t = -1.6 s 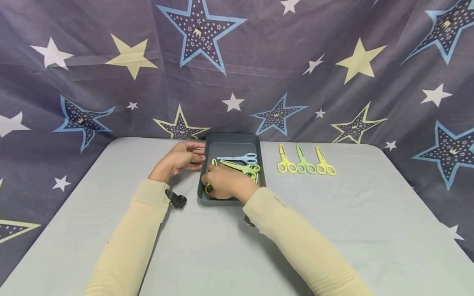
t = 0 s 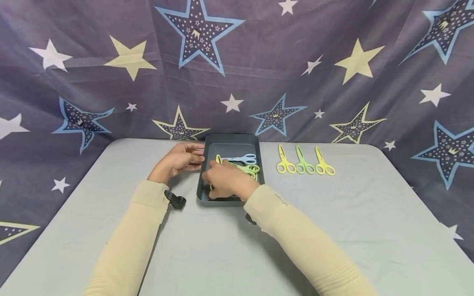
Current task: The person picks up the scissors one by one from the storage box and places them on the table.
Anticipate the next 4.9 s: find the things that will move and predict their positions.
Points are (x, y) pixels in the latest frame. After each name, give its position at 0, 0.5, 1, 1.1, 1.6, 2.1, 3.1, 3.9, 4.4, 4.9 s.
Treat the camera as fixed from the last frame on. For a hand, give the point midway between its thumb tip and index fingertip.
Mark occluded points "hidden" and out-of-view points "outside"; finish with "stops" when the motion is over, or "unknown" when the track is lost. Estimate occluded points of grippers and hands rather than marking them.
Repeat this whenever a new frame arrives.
yellow scissors: (216, 170) (220, 168) (232, 158) (236, 155) (260, 145) (286, 141) (327, 146) (342, 159) stops
right hand: (205, 190) (208, 189) (218, 178) (223, 175) (247, 167) (271, 162) (312, 163) (328, 170) stops

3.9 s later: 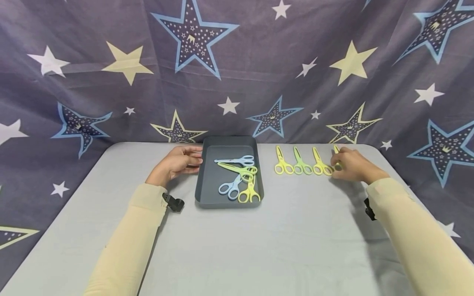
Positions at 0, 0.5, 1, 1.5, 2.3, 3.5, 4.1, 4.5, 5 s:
right hand: (324, 170) (324, 172) (323, 172) (324, 171) (304, 157) (242, 166) (232, 175) (229, 180) (230, 185)

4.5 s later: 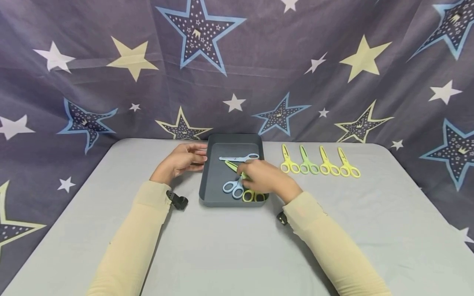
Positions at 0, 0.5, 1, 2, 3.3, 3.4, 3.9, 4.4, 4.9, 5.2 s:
right hand: (234, 178) (235, 183) (237, 187) (234, 187) stops

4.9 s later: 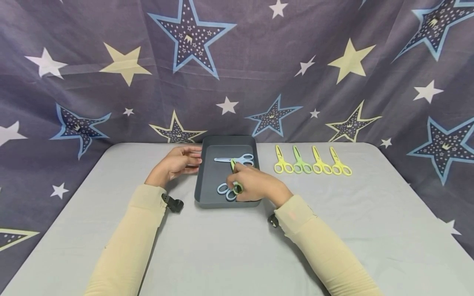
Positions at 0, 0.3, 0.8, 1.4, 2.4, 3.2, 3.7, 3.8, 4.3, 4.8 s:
green scissors: (236, 176) (235, 174) (241, 167) (250, 163) (281, 175) (283, 185) (284, 187) (285, 188) stops
right hand: (229, 193) (228, 192) (233, 184) (244, 179) (273, 190) (276, 200) (277, 203) stops

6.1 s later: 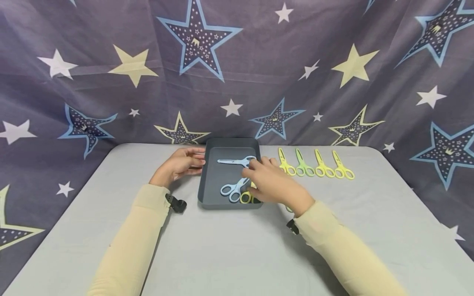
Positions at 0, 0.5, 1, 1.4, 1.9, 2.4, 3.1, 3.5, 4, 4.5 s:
light blue scissors: (236, 187) (236, 187) (229, 188) (232, 185) (231, 179) stops
right hand: (241, 184) (224, 187) (216, 190) (218, 190) (223, 192) (219, 193) (221, 194) stops

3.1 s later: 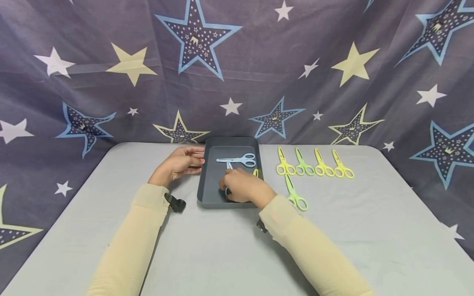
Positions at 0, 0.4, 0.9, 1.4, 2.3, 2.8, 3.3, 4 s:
light blue scissors: (229, 178) (229, 178) (229, 178) (231, 178) (231, 176) (232, 169) (229, 164) (249, 158)
right hand: (220, 193) (222, 194) (221, 196) (220, 196) (220, 194) (221, 189) (220, 187) (239, 183)

